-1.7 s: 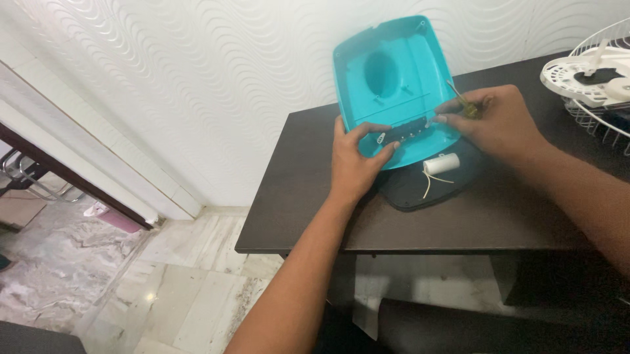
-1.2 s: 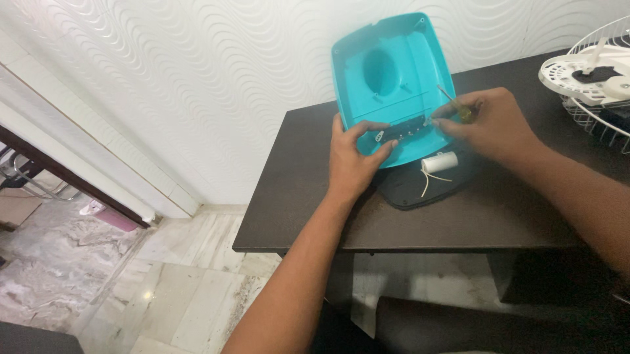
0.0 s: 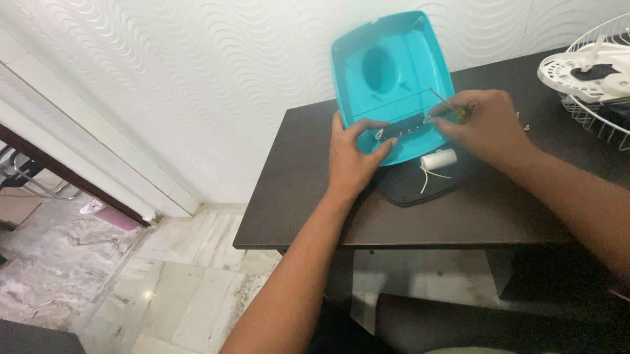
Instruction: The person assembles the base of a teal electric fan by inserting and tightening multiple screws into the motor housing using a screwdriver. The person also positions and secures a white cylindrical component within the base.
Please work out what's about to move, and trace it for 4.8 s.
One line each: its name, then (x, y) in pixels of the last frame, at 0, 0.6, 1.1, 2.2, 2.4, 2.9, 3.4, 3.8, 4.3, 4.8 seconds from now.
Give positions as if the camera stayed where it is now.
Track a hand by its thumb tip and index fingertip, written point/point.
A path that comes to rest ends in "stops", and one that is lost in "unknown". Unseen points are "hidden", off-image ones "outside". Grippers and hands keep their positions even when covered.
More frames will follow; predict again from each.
yellow-handled screwdriver: (453, 107) (450, 108) (449, 110) (449, 111) (449, 111) (451, 112) (449, 114) (450, 115) (439, 118) (446, 121)

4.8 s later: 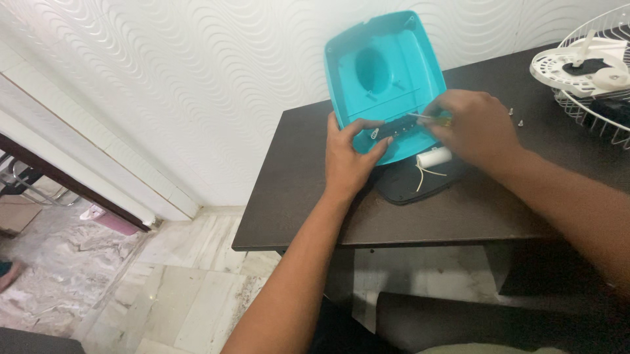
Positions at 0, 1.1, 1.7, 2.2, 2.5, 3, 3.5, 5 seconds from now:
yellow-handled screwdriver: (439, 120) (436, 123) (452, 104) (454, 105) (455, 105) (456, 105) (450, 108) (450, 108)
right hand: (424, 125)/(433, 118) (423, 128)/(428, 118) (429, 114)/(430, 107) (428, 121)/(430, 113) stops

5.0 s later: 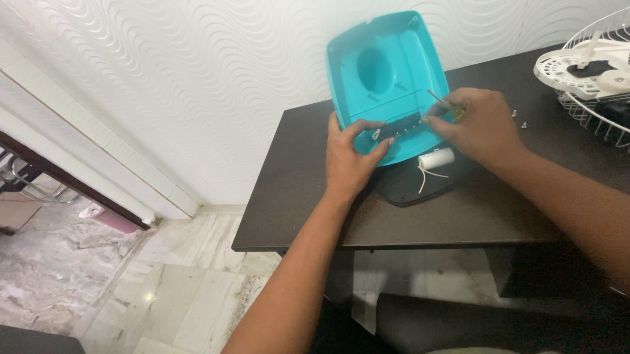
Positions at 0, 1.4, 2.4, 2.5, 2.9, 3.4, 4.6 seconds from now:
yellow-handled screwdriver: (452, 108) (465, 101) (464, 113) (465, 111) (457, 117) (452, 115) (460, 112)
right hand: (428, 121)/(434, 115) (452, 110)/(456, 97) (452, 123)/(455, 114) (452, 121)/(457, 113) (456, 128)/(459, 113) (451, 126)/(456, 111) (454, 123)/(459, 113)

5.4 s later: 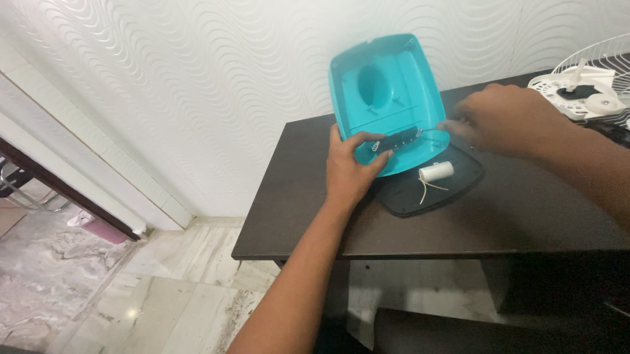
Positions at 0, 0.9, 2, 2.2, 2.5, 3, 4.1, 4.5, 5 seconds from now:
right hand: (446, 131)/(470, 129) (454, 133)/(456, 111) (457, 129)/(463, 108) (451, 126)/(479, 113) (456, 128)/(465, 107) (450, 138)/(457, 116) (443, 132)/(460, 124) (442, 133)/(452, 125) (442, 133)/(454, 127)

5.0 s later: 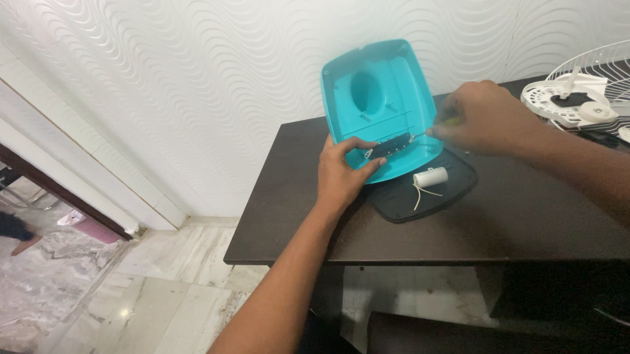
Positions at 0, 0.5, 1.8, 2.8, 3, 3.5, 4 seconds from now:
yellow-handled screwdriver: (443, 125) (445, 126) (451, 164) (457, 169) (457, 169) (457, 169) hidden
small silver screw: hidden hidden hidden (501, 150) (501, 150) (480, 141) (374, 149)
left hand: (383, 164)/(373, 147) (385, 163)/(373, 149) (383, 160)/(364, 132) (381, 164)/(364, 134) (379, 163)/(362, 137) (373, 161)/(362, 147) (369, 156)/(360, 146)
right hand: (434, 134)/(447, 129) (433, 136)/(446, 131) (465, 167)/(472, 159) (501, 162)/(516, 144) (505, 159)/(516, 149) (484, 145)/(495, 144) (381, 152)/(384, 145)

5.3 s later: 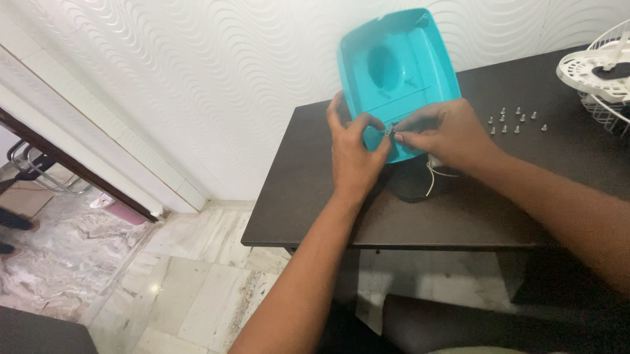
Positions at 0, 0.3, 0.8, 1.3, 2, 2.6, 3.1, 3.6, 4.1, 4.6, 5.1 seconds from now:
left hand: (389, 137)/(378, 129) (389, 135)/(384, 120) (394, 136)/(388, 125) (392, 136)/(380, 108) (386, 139)/(383, 104) (385, 137)/(383, 104) (390, 135)/(388, 110) (391, 136)/(389, 114) (371, 126)/(335, 96) (379, 133)/(375, 123) (381, 132)/(369, 104)
right hand: (401, 138)/(401, 129) (402, 134)/(401, 125) (404, 130)/(401, 122) (406, 127)/(403, 117) (405, 129)/(401, 121) (404, 131)/(403, 123) (406, 128)/(406, 122) (432, 104)/(426, 94) (458, 90)/(449, 79) (411, 156)/(418, 116) (417, 146)/(424, 115)

